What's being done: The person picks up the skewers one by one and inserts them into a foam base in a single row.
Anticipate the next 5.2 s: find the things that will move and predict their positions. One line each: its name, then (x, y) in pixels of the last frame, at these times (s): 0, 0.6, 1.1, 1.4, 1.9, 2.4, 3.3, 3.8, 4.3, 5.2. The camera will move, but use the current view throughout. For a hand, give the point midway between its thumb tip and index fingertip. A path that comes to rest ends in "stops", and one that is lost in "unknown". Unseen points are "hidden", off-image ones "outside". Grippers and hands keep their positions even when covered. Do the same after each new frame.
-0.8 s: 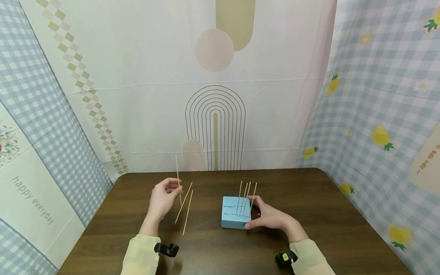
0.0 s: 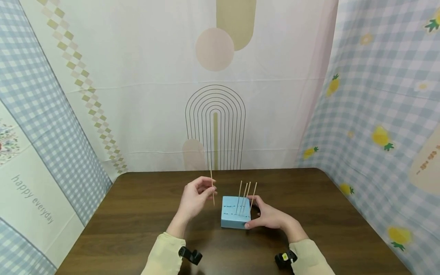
thin wooden skewer: (212, 180) (228, 188) (229, 190) (230, 191) (232, 194) (233, 196) stops
left hand: (217, 185) (232, 194) (234, 195) (234, 196) (236, 200) (237, 203) (238, 204) (237, 203) (236, 202) (198, 193)

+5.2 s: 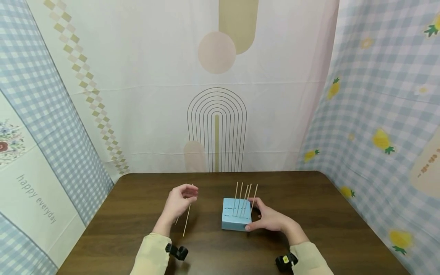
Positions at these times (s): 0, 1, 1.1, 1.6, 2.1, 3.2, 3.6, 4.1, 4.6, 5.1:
thin wooden skewer: (184, 205) (184, 204) (184, 204) (183, 202) (182, 195) (204, 184) (220, 188) (226, 191) (225, 191) (228, 194)
left hand: (199, 194) (185, 205) (184, 205) (180, 204) (181, 198) (208, 190) (224, 192) (230, 197) (229, 197) (231, 201)

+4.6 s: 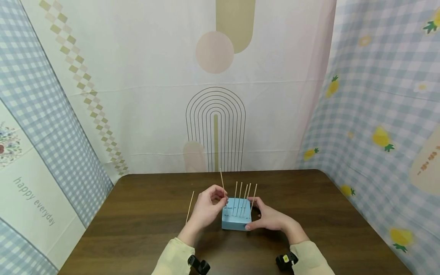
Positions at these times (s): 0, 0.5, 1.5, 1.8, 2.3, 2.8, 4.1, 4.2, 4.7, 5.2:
thin wooden skewer: (225, 191) (227, 194) (230, 198) stops
left hand: (229, 197) (230, 201) (232, 205) (233, 206) (232, 206) (232, 205) (220, 203) (216, 204) (198, 203) (193, 208)

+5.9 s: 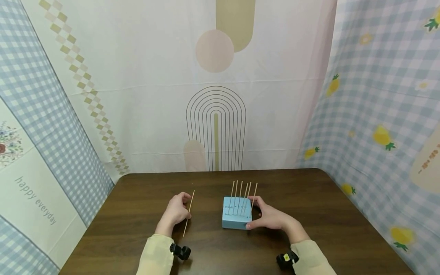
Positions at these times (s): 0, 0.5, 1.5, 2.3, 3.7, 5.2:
thin wooden skewer: (188, 213) (190, 213) (190, 202) (209, 188) (221, 191) (227, 195)
left hand: (191, 207) (191, 208) (192, 198) (213, 188) (224, 192) (230, 198)

